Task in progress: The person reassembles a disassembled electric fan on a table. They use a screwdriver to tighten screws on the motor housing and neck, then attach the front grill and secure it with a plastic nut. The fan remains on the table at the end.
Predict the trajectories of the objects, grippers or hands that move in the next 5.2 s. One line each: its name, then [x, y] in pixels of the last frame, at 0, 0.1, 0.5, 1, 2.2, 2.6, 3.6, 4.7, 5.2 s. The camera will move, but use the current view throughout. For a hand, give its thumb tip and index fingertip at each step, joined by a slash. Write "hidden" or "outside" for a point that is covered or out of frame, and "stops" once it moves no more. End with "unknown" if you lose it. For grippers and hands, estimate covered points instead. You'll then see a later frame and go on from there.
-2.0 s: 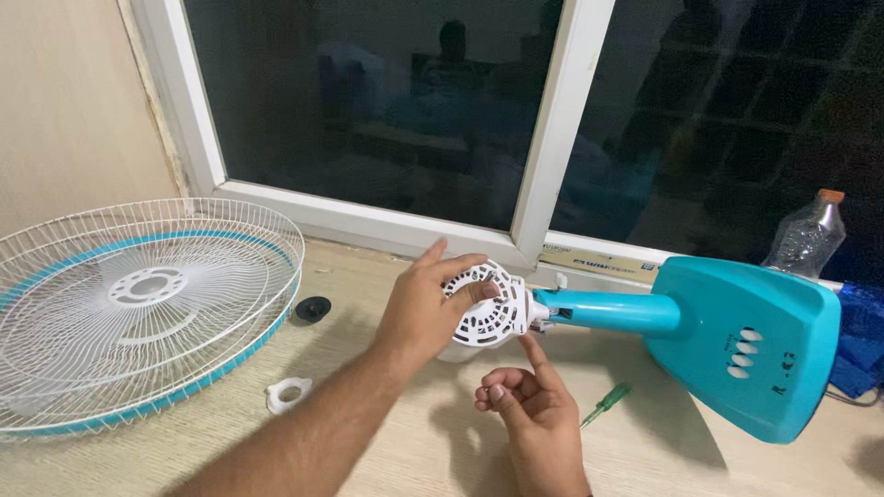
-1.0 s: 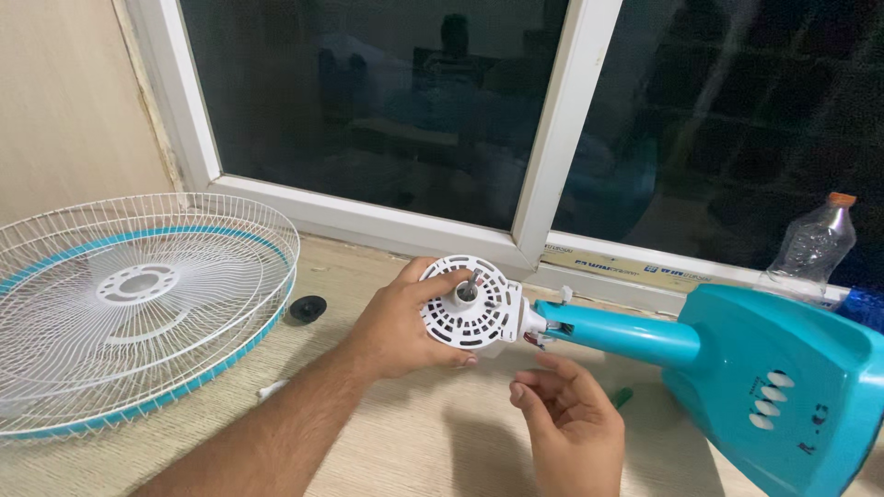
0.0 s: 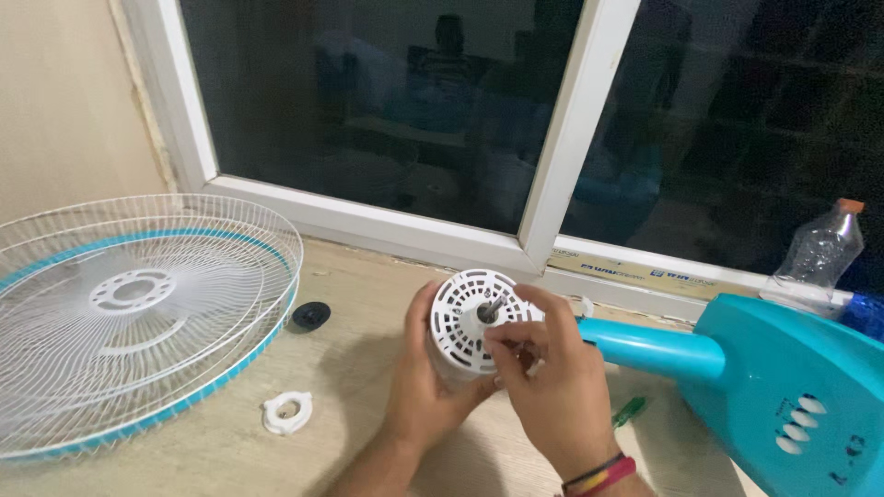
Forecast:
teal fan body with white motor: [663, 352] [663, 349] [653, 346] [643, 342] stops
green screwdriver: [626, 414] [626, 414] [626, 414] [626, 414] [626, 414] [626, 414] [626, 414] [602, 419] [599, 447]
left hand: [512, 377]/[441, 285] [510, 374]/[450, 290] [500, 370]/[454, 286] [501, 372]/[454, 287] [499, 363]/[451, 282] [497, 364]/[451, 282] [501, 365]/[450, 283] [504, 372]/[444, 280] [499, 360]/[464, 289]
right hand: [494, 348]/[517, 289] [492, 350]/[516, 292] [486, 350]/[525, 294] [487, 351]/[527, 318] [483, 359]/[486, 340] [487, 360]/[488, 343] [489, 362]/[485, 344] [635, 425]/[614, 387] [622, 412]/[620, 404]

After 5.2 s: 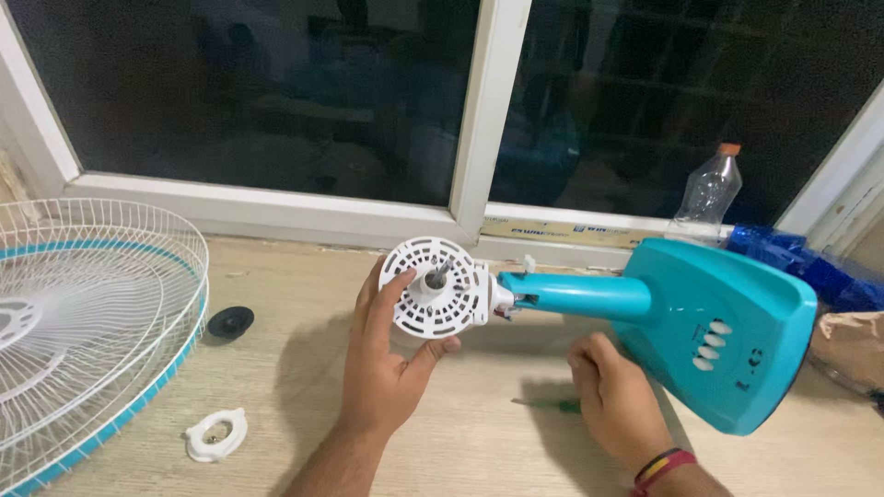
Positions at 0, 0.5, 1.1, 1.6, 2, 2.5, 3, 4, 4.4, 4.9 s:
teal fan body with white motor: [599, 297] [600, 295] [598, 291] [601, 288] [591, 285] stops
green screwdriver: [559, 405] [559, 405] [563, 355] [478, 255] [469, 250] [466, 256] [449, 263] [443, 267] [448, 264] [454, 261]
left hand: [458, 339]/[413, 270] [461, 333]/[416, 266] [459, 329]/[422, 266] [442, 317]/[423, 263] [445, 317]/[423, 261] [448, 317]/[429, 262] [435, 315]/[426, 261] [444, 316]/[429, 261] stops
right hand: [577, 368]/[574, 360] [507, 364]/[525, 383] [527, 353]/[532, 342] [466, 257]/[477, 226] [451, 257]/[460, 217] [450, 260]/[457, 221] [455, 248]/[445, 216] [444, 242]/[433, 223] [447, 242]/[445, 217] [455, 242]/[450, 219]

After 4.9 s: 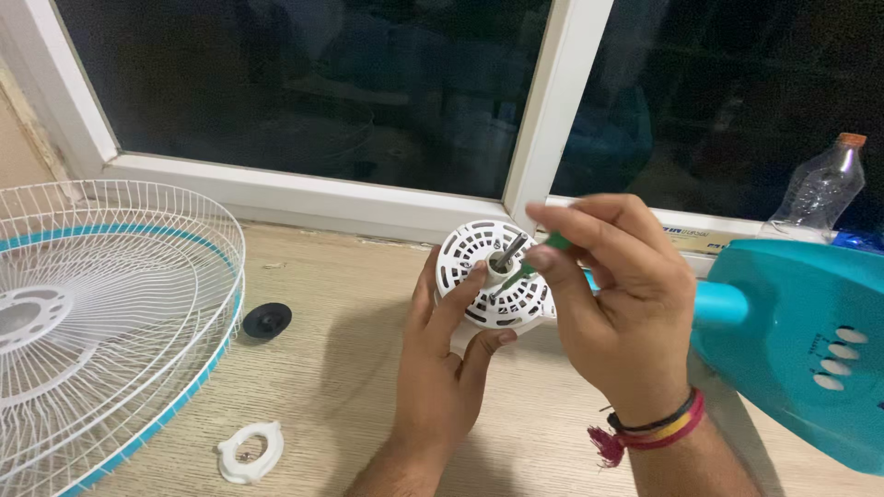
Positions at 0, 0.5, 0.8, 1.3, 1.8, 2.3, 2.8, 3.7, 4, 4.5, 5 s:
teal fan body with white motor: [702, 301] [699, 305] [705, 304] [695, 304] [694, 303] [718, 306] [728, 317] [694, 314] [685, 324] [677, 309] [687, 310]
green screwdriver: [528, 268] [528, 265] [530, 267] [522, 269] [516, 264] [526, 264] [503, 287] [504, 283] [501, 305] [537, 282] [533, 282]
left hand: [511, 328]/[498, 263] [513, 328]/[496, 263] [512, 331]/[495, 263] [514, 330]/[495, 262] [512, 329]/[496, 263] [513, 333]/[492, 262] [509, 340]/[482, 288] [499, 341]/[442, 261] [530, 358]/[463, 252] [542, 340]/[465, 253] [543, 337]/[465, 250]
right hand: [537, 246]/[533, 218] [542, 250]/[532, 224] [536, 252]/[534, 216] [534, 262]/[521, 227] [535, 249]/[515, 219] [527, 246]/[531, 221] [542, 291]/[541, 265] [516, 280]/[547, 252] [545, 312]/[521, 284] [603, 291]/[562, 268] [583, 288]/[546, 265]

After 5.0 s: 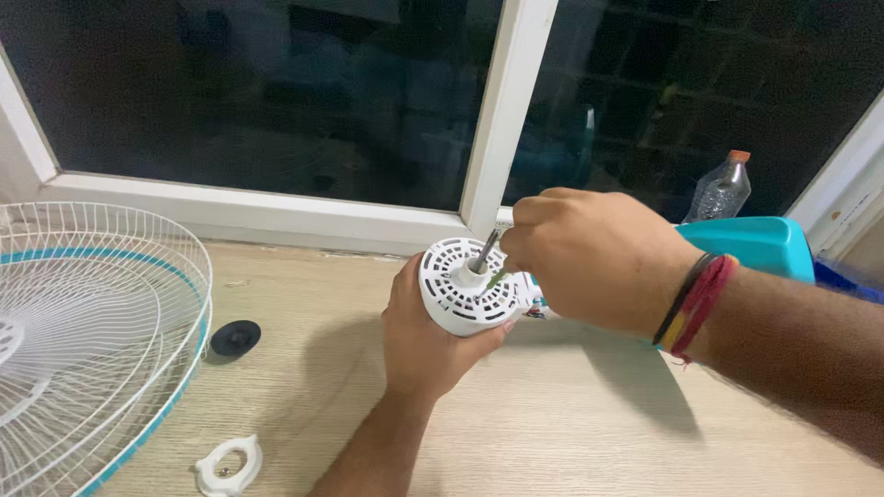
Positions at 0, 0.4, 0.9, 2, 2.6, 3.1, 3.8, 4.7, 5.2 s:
right hand: [540, 278]/[508, 261] [540, 280]/[501, 261] [536, 293]/[484, 260] [509, 274]/[523, 261] [512, 267]/[481, 245] [511, 276]/[524, 261] [520, 275]/[517, 251] [535, 281]/[495, 257] [530, 278]/[487, 254]

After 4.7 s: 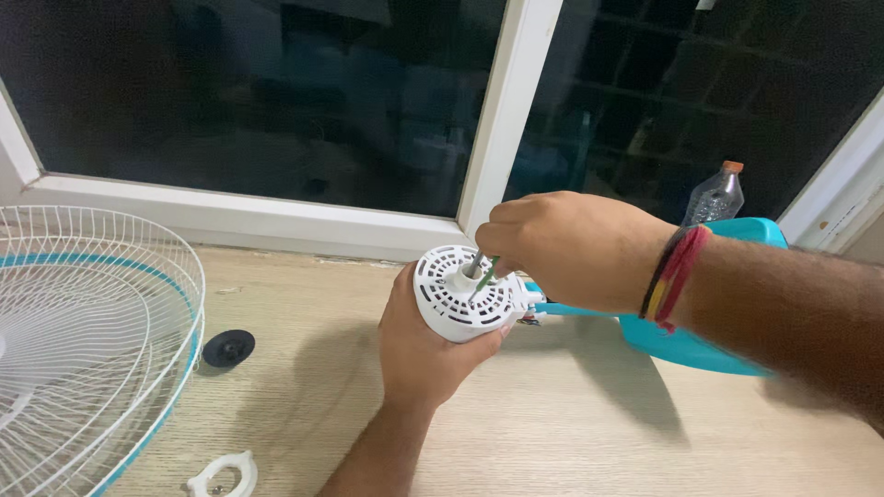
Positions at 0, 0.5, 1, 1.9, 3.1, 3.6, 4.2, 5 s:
teal fan body with white motor: [612, 300] [614, 299] [613, 304] [622, 309] [616, 303] [620, 307] [588, 309] [610, 338]
green screwdriver: [488, 276] [487, 276] [484, 280] [499, 286] [560, 375] [601, 395] stops
left hand: [507, 329]/[444, 262] [504, 332]/[442, 261] [504, 331]/[439, 259] [506, 333]/[435, 258] [491, 355]/[435, 269] [446, 370]/[391, 271] [432, 380]/[374, 288] [314, 482]/[305, 448]
right hand: [537, 289]/[496, 265] [532, 287]/[487, 261] [527, 281]/[482, 258] [522, 288]/[518, 261] [563, 381]/[562, 375] [560, 369]/[598, 319] [553, 358]/[585, 297] [449, 454]/[455, 451]

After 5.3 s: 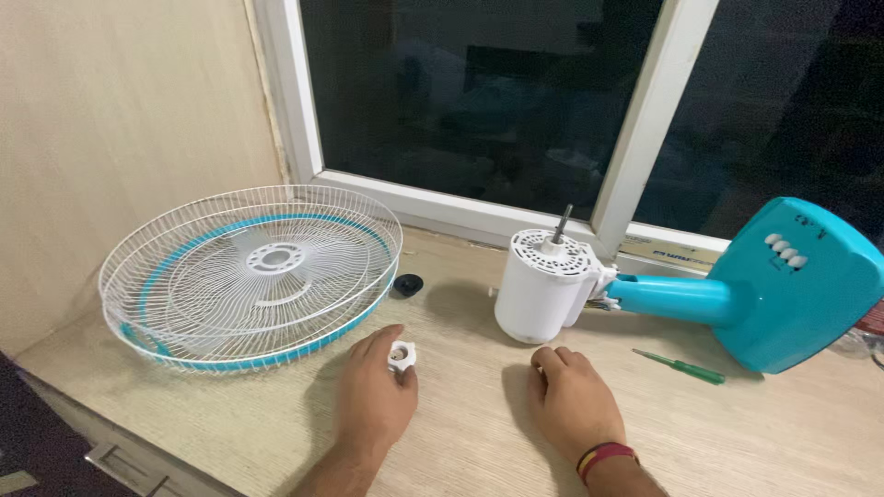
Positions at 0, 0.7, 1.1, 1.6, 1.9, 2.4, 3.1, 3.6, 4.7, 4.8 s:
white plastic ring nut: [401, 356] [383, 331] [398, 344] [407, 349] [413, 351] [426, 357] stops
white wire fan grille: [272, 261] [272, 261] [272, 261] [272, 261] [272, 261] [272, 261] [286, 268] [296, 202] [560, 251] [557, 257]
left hand: [408, 372]/[399, 324] [385, 339]/[367, 312] [403, 355]/[393, 326] [439, 360]/[433, 336] [448, 361]/[436, 329] [417, 318]/[415, 297] [145, 315]/[133, 320] [143, 256]/[152, 255] [442, 243]/[434, 237] [440, 250]/[432, 245]
right hand: [536, 374]/[536, 364] [424, 395]/[415, 349] [427, 403]/[421, 367] [764, 452]/[770, 439] [816, 451]/[868, 444] [507, 394]/[505, 377] [450, 354]/[455, 340] [487, 344]/[483, 339] [755, 305]/[772, 272] [744, 310]/[751, 279]

